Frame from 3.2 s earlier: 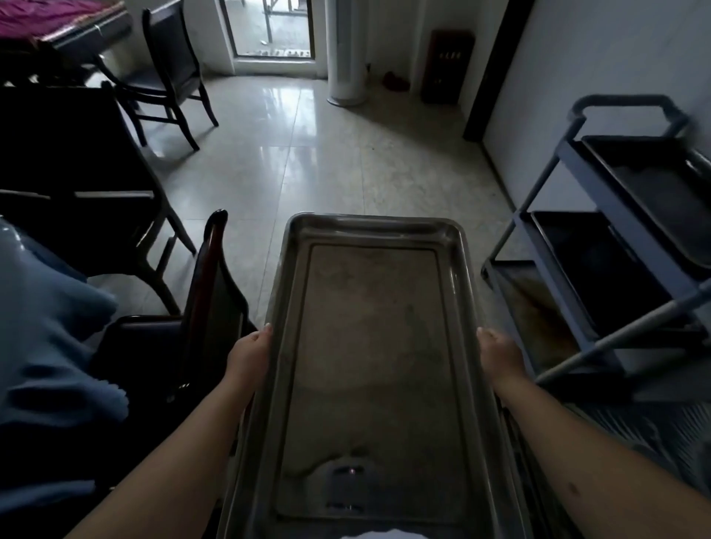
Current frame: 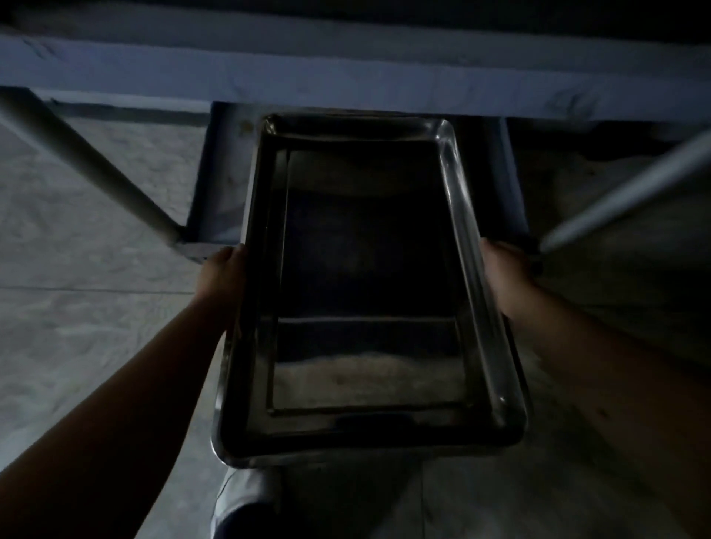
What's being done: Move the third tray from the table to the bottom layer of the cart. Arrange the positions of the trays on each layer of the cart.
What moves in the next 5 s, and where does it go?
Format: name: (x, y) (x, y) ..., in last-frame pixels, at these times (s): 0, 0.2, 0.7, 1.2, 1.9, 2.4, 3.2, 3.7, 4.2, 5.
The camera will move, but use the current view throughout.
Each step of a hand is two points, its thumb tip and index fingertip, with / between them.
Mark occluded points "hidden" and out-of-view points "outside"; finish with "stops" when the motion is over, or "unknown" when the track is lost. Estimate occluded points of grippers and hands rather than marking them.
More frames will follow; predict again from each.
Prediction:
shiny steel rectangular tray: (364, 278) (354, 258) (344, 259) (341, 259) (336, 233) (344, 204) (354, 156) (370, 166) stops
left hand: (240, 246)/(253, 266) (241, 220)/(253, 241) (249, 245)/(258, 258) (253, 261)/(267, 267) (312, 283)/(323, 278) (337, 256)/(354, 278) (340, 227)/(328, 217) (360, 244)/(325, 192) unknown
right hand: (482, 241)/(473, 255) (465, 207)/(462, 218) (483, 272)/(477, 269) (487, 258)/(532, 247) (502, 244)/(496, 255) (411, 295)/(416, 295) (442, 234)/(444, 227) (436, 230)/(458, 203) unknown

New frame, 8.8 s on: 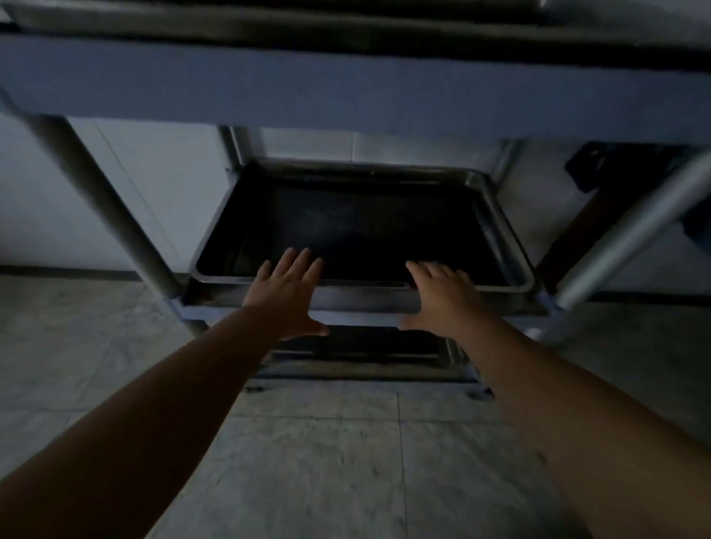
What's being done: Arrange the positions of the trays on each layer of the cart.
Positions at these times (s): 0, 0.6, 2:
shiny steel rectangular tray: (361, 346) (361, 346) (350, 321)
dark steel rectangular tray: (361, 228) (365, 257) (346, 237)
left hand: (329, 329)/(316, 255) (325, 320)/(303, 309) (305, 388)/(309, 361)
right hand: (395, 325)/(409, 263) (395, 316)/(411, 311) (373, 389)/(380, 374)

